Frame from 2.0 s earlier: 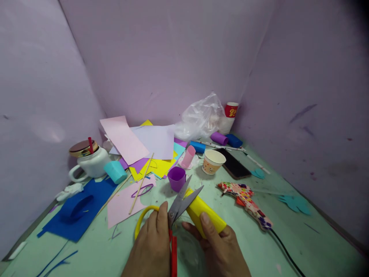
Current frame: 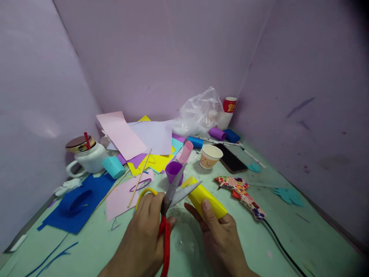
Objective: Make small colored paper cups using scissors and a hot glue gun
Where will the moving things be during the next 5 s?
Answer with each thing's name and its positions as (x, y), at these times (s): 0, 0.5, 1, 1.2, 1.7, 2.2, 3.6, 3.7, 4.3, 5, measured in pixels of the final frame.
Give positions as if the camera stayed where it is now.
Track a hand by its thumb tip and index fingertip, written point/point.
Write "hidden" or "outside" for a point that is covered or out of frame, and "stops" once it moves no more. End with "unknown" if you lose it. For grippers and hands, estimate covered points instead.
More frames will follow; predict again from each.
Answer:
scissors with red and yellow handles: (164, 209) (168, 208) (168, 209) (168, 209) (169, 211) (155, 203) (118, 198) stops
yellow paper cup: (205, 199) (204, 203) (201, 205) (200, 206) (203, 209) (203, 197) (202, 196) (203, 195) (180, 215) (189, 234)
left hand: (167, 216)/(169, 200) (159, 218)/(169, 200) (159, 216)/(167, 200) (157, 214)/(166, 201) (159, 218)/(168, 200) (150, 215)/(157, 192) (117, 202)/(116, 192) (116, 204)/(116, 191) (190, 233)/(187, 215) (190, 236)/(193, 222)

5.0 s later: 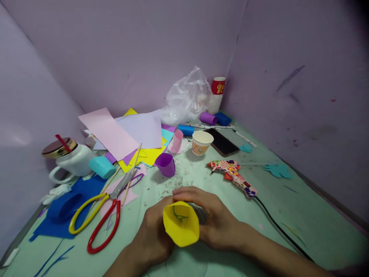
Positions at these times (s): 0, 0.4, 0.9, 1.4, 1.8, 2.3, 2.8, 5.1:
yellow paper cup: (181, 223) (185, 222) (181, 217) (182, 180) (192, 163) (176, 171) stops
purple paper cup: (165, 165) (165, 165) (165, 165) (165, 165) (165, 165) (159, 171) stops
left hand: (183, 224)/(185, 210) (181, 225)/(190, 212) (176, 220)/(180, 200) (173, 197)/(169, 178) (166, 175)/(161, 156) (164, 179)/(161, 163) (162, 183)/(161, 169) (171, 184)/(161, 172)
right hand: (182, 230)/(173, 199) (183, 223)/(177, 206) (183, 217)/(177, 200) (178, 194)/(175, 175) (183, 173)/(187, 161) (174, 184)/(171, 165) (173, 184)/(173, 170) (177, 181)/(178, 173)

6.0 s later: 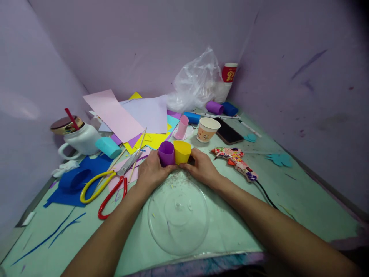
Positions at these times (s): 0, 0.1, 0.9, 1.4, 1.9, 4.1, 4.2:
scissors with red and yellow handles: (119, 175) (119, 175) (119, 175) (119, 175) (119, 175) (132, 170) (152, 168)
yellow paper cup: (182, 152) (181, 153) (183, 150) (182, 162) (183, 168) (190, 170) (189, 173)
purple paper cup: (167, 153) (166, 153) (168, 149) (170, 145) stops
right hand: (181, 164)/(183, 160) (183, 165)/(183, 159) (176, 162)/(181, 146) (181, 165)/(177, 157) (179, 164)/(179, 162) (191, 163)/(185, 162) (190, 164)/(184, 164)

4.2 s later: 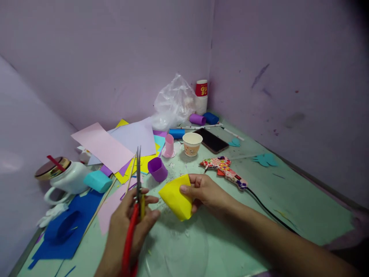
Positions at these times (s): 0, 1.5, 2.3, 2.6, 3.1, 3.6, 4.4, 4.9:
scissors with red and yellow handles: (138, 202) (145, 214) (146, 212) (147, 211) (148, 211) (149, 209) (152, 213) (156, 211)
left hand: (156, 205)/(145, 192) (135, 227)/(149, 198) (135, 218)/(149, 196) (133, 219)/(148, 195) (135, 218)/(149, 196) (136, 217)/(149, 194) (137, 224)/(151, 203) (141, 222)/(155, 197)
right hand: (176, 188)/(173, 187) (178, 189)/(175, 190) (179, 194)/(176, 195) (178, 192)/(176, 194) (179, 193)/(174, 194) (179, 192)/(174, 194) (179, 195)/(173, 195) (180, 200)/(169, 198)

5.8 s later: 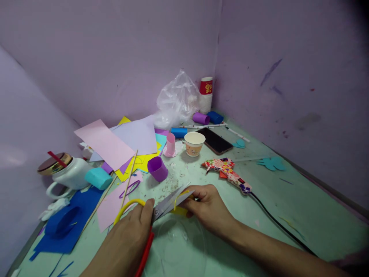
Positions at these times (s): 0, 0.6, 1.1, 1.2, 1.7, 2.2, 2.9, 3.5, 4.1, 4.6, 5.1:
scissors with red and yellow handles: (153, 215) (154, 217) (115, 208) (103, 212) (112, 207) stops
yellow paper cup: (182, 206) (182, 206) (179, 193) (178, 192) (171, 187) (172, 197) (174, 204) (175, 204) (172, 205) (174, 203) (177, 208)
left hand: (138, 227)/(153, 206) (138, 229)/(154, 210) (113, 214)/(121, 201) (103, 214)/(107, 207) (170, 212)/(153, 176) (180, 212)/(174, 186) (170, 203)/(174, 202) (165, 195)/(168, 198) (158, 194)/(162, 193) (156, 208)/(164, 203) (155, 218)/(172, 211)
right hand: (177, 203)/(168, 201) (180, 202)/(172, 205) (177, 188)/(177, 191) (177, 186)/(177, 187) (177, 198)/(174, 176) (170, 222)/(164, 184) (174, 200)/(174, 201) (175, 192)/(173, 192) (175, 233)/(161, 192) (173, 220)/(163, 192) (175, 222)/(167, 196)

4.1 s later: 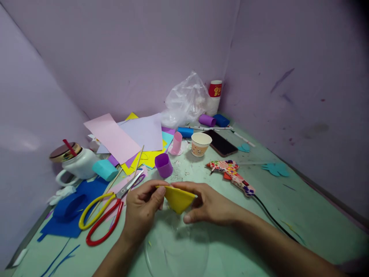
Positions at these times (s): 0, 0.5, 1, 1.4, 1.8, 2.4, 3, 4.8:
yellow paper cup: (179, 199) (181, 198) (183, 203) (183, 211) (181, 206) (178, 163) (179, 161) (191, 193)
left hand: (167, 187)/(170, 187) (165, 200)/(173, 196) (162, 209)/(180, 204) (170, 211)/(179, 213) (165, 203)/(177, 203) (163, 173)/(157, 156) (162, 177)/(155, 159) (113, 207)/(118, 199)
right hand: (182, 225)/(169, 186) (178, 214)/(170, 187) (180, 216)/(173, 190) (176, 220)/(171, 202) (179, 214)/(172, 196) (174, 170)/(176, 159) (175, 173)/(178, 153) (202, 186)/(184, 173)

